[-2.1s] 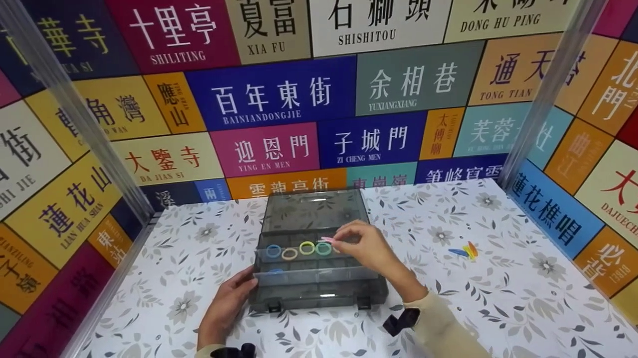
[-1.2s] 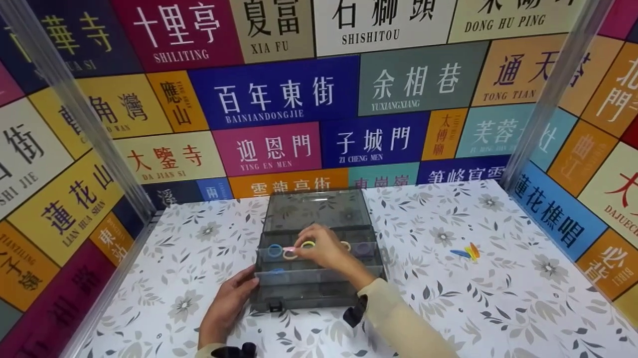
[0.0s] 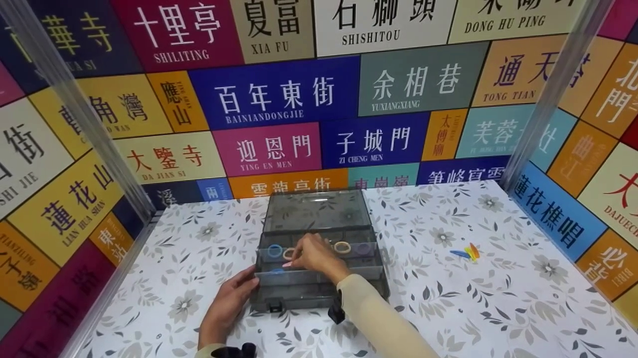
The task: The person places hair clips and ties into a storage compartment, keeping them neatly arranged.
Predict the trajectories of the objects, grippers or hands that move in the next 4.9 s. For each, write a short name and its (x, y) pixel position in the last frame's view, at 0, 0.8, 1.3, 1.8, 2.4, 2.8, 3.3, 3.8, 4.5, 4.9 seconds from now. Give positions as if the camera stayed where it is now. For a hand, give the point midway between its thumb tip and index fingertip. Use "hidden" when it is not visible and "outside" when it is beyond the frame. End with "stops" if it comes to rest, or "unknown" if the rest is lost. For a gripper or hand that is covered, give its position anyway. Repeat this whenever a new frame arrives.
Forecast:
right hand: (298, 259) (296, 257) (316, 245) (354, 239) (412, 218) (448, 221) (475, 233) (481, 240) (481, 244) (481, 246)

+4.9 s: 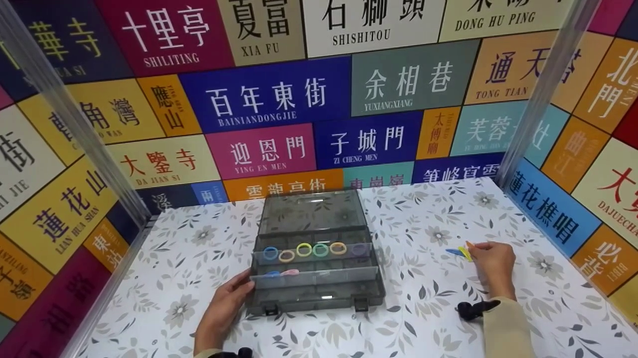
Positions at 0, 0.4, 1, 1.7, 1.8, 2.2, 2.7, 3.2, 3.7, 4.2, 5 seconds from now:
orange hair clip: (470, 245) (468, 246) (466, 244) (427, 218) (415, 219) (393, 222) (368, 231) (348, 239) (319, 244) (306, 250) (303, 262)
right hand: (476, 244) (477, 245) (475, 244) (436, 216) (428, 217) (402, 219) (377, 228) (357, 236) (326, 242) (317, 248) (312, 259)

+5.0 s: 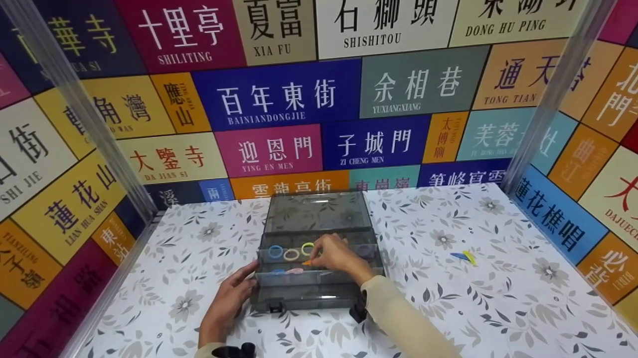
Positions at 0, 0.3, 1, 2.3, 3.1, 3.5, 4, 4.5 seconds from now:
right hand: (317, 259) (317, 261) (319, 254) (420, 224) (462, 228) (473, 242) (475, 249) (479, 250)

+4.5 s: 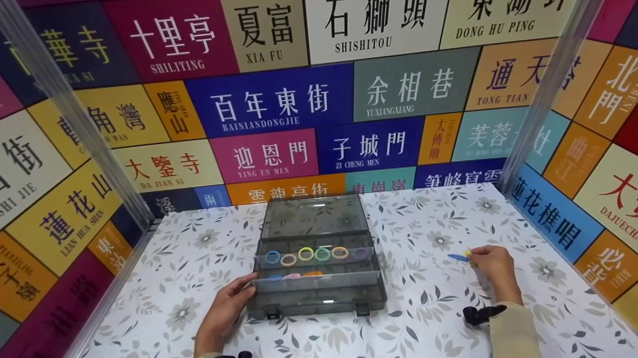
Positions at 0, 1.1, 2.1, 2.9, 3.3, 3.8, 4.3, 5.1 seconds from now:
yellow hair clip: (468, 253) (468, 254) (459, 251) (429, 233) (406, 233) (380, 239) (353, 236) (319, 256)
right hand: (476, 251) (476, 254) (468, 246) (438, 230) (414, 231) (390, 237) (362, 235) (329, 254)

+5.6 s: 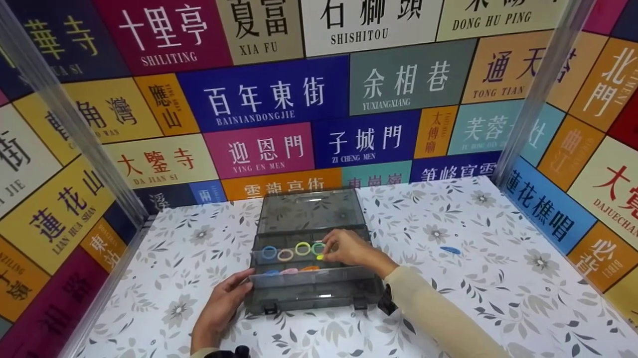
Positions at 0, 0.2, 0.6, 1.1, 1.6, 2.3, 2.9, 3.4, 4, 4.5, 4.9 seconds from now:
yellow hair clip: (320, 257) (321, 260) (322, 263) (330, 274) stops
right hand: (330, 254) (331, 255) (332, 258) (334, 257) (355, 247) (414, 237) (448, 239) (454, 243) (456, 246) stops

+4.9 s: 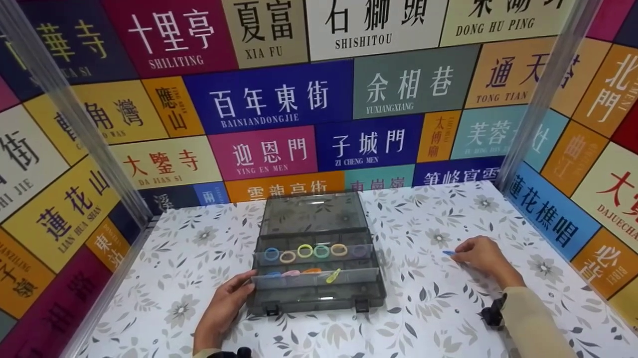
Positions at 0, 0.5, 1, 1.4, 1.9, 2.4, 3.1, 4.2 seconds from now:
blue hair clip: (450, 253) (449, 252) (446, 252) (426, 248) (396, 239) (369, 239) (353, 254) (347, 267)
right hand: (460, 252) (459, 253) (456, 253) (437, 246) (408, 238) (381, 238) (366, 252) (362, 261)

